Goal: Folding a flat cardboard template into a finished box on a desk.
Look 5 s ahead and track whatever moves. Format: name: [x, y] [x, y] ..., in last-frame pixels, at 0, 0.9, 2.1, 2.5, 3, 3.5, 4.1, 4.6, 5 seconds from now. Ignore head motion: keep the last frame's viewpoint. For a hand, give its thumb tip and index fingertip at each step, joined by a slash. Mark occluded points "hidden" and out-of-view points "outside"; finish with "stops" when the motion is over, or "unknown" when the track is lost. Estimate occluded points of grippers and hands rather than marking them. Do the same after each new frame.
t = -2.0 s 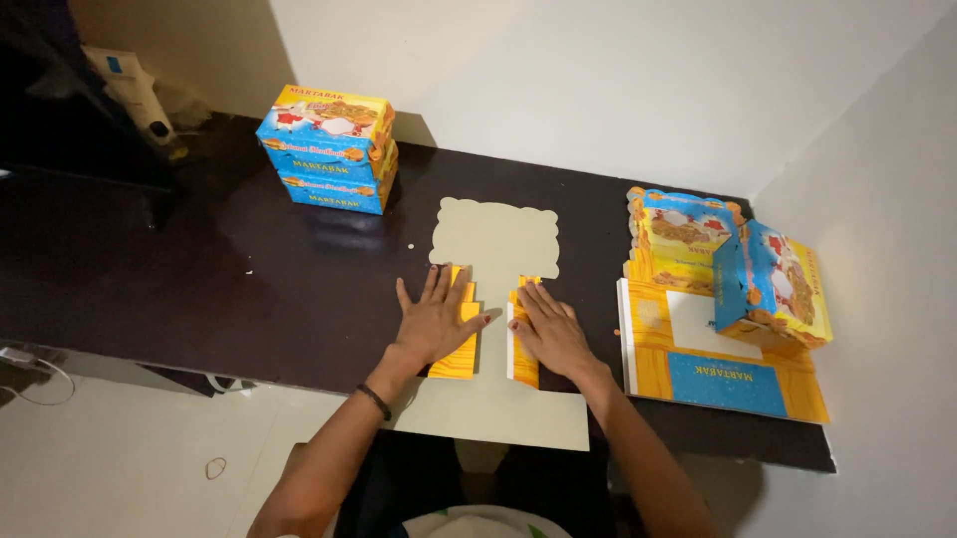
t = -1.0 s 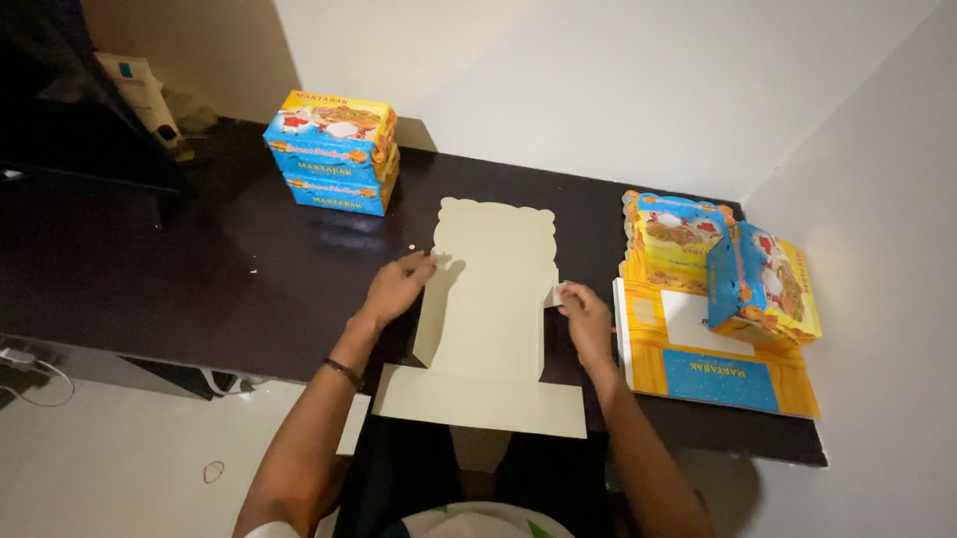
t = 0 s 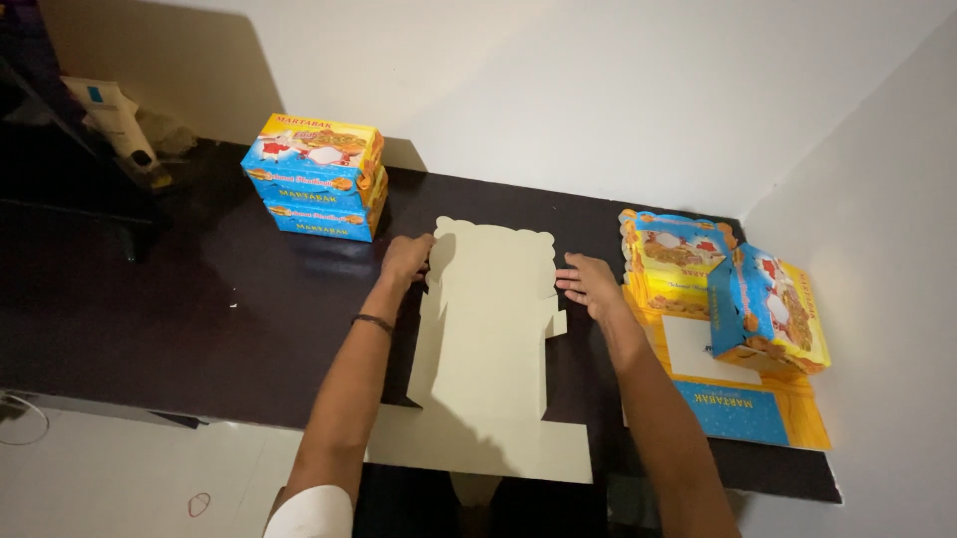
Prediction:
cardboard box template: [486, 336] [498, 340] [494, 348] stops
left hand: [432, 241]/[429, 253] [456, 262]/[450, 251] [465, 269]/[468, 251] [465, 269]/[469, 252] [478, 285]/[466, 263] [471, 294]/[474, 255] [480, 302]/[471, 266] [467, 289]/[469, 268] [470, 288]/[471, 268]
right hand: [566, 254]/[572, 259] [549, 271]/[562, 268] [544, 276]/[551, 267] [563, 286]/[562, 274] [538, 291]/[542, 272] [533, 305]/[542, 276] [529, 305]/[541, 279] [530, 302]/[537, 285] [547, 289]/[541, 291]

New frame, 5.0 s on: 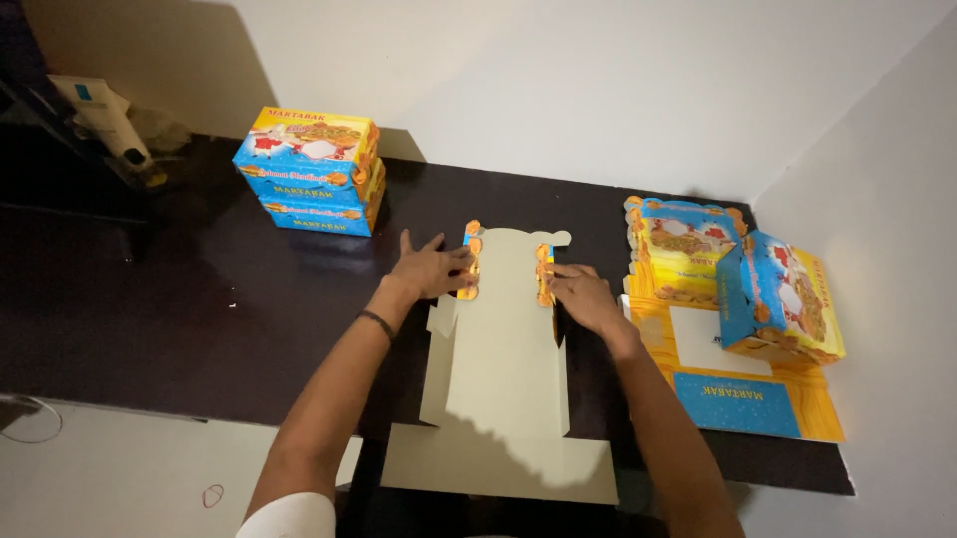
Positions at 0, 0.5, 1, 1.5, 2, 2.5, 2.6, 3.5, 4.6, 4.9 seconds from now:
left hand: [472, 283]/[473, 263] [466, 289]/[472, 252] [469, 279]/[469, 252] [465, 268]/[473, 249] [467, 266]/[472, 246] [465, 267]/[477, 240] [464, 266]/[478, 240] [469, 248]/[471, 219] [474, 254]/[475, 248] [470, 264]/[472, 256]
right hand: [551, 283]/[546, 284] [551, 299]/[540, 276] [549, 292]/[539, 271] [547, 277]/[555, 261] [548, 274]/[554, 230] [547, 278]/[545, 244] [547, 277]/[544, 245] [548, 255]/[545, 218] [548, 260]/[539, 250] [547, 279]/[537, 256]

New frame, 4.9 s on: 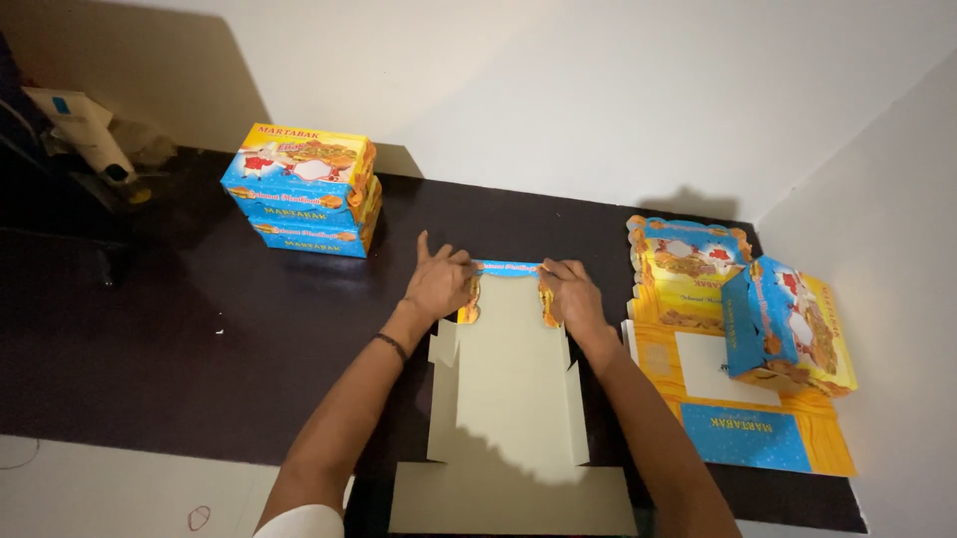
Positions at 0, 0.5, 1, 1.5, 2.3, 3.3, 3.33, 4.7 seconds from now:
left hand: [468, 285]/[470, 277] [474, 260]/[475, 248] [479, 248]/[472, 245] [458, 250]/[455, 234] [457, 389]/[444, 353] [503, 416]/[483, 363] [503, 416]/[483, 363] outside/[443, 462]
right hand: [547, 300]/[537, 276] [544, 265]/[538, 259] [546, 250]/[545, 250] [574, 256]/[570, 248] [596, 412]/[579, 363] [538, 431]/[548, 382] [537, 431]/[548, 382] [563, 524]/[547, 478]

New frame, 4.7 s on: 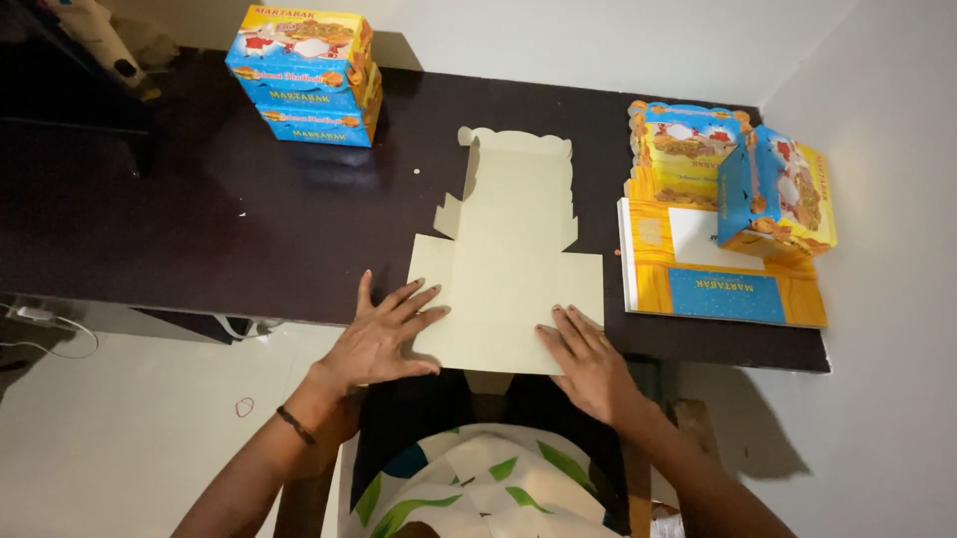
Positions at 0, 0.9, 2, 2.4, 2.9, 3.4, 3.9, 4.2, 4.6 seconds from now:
cardboard box template: [510, 248] [510, 241] [512, 242] [510, 236] [508, 234] [510, 235] [505, 236] [503, 226] [498, 224]
left hand: [442, 373]/[444, 314] [434, 286]/[423, 269] [503, 352]/[506, 291] [501, 350]/[508, 291] [506, 346]/[506, 287] [432, 315]/[410, 261] [413, 316]/[416, 306] [415, 315]/[419, 325] [411, 312]/[420, 322]
right hand: [552, 369]/[538, 331] [572, 299]/[586, 252] [525, 359]/[527, 300] [516, 350]/[525, 296] [516, 342]/[526, 294] [588, 315]/[603, 279] [595, 321]/[607, 300] [593, 317]/[594, 331] [592, 315]/[593, 329]

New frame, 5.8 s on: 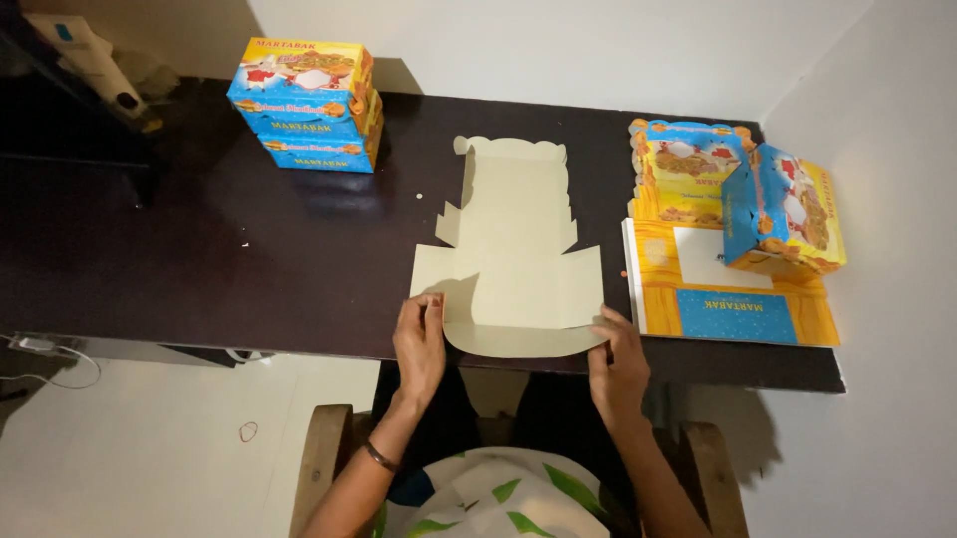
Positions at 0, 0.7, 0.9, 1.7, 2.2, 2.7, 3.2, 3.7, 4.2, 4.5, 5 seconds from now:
cardboard box template: [510, 250] [515, 245] [522, 247] [534, 257] [535, 258] [521, 242] [508, 239] [515, 234] stops
left hand: [434, 303]/[439, 302] [488, 342]/[451, 299] [488, 339]/[452, 298] [471, 335]/[445, 297] [475, 341]/[448, 299] [446, 313]/[403, 266] [508, 341]/[505, 339] [491, 327]/[492, 327] [495, 314]/[491, 309] [508, 304]/[500, 300] [508, 305]/[500, 307]
right hand: [607, 339]/[593, 336] [586, 345]/[632, 305] [568, 350]/[611, 311] [606, 339]/[615, 316] [600, 345]/[616, 317] [572, 346]/[579, 322] [549, 355]/[547, 329] [559, 340]/[550, 329] [560, 343]/[547, 333] [556, 342]/[544, 333] [554, 337]/[542, 329]

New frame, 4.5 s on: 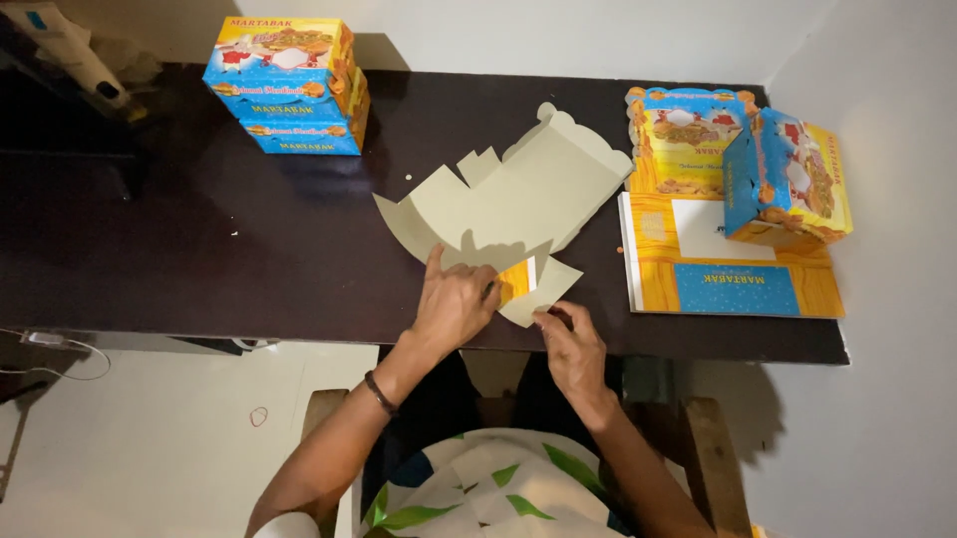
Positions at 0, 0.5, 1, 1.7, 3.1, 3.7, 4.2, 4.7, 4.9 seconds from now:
cardboard box template: [505, 215] [508, 212] [506, 213] [506, 215] [486, 238] stops
left hand: [497, 287]/[490, 283] [498, 288]/[489, 290] [494, 285]/[485, 292] [492, 287]/[484, 290] [426, 319]/[443, 307] [432, 318]/[440, 303] [396, 268]/[381, 224] [440, 281]/[438, 239] [446, 277]/[439, 240]
right hand: [548, 323]/[536, 315] [545, 318]/[533, 311] [540, 315]/[532, 310] [540, 313]/[529, 305] [438, 202]/[416, 171] [435, 197]/[427, 192] [446, 214]/[441, 213] [463, 245]/[444, 234] [464, 248]/[444, 235]

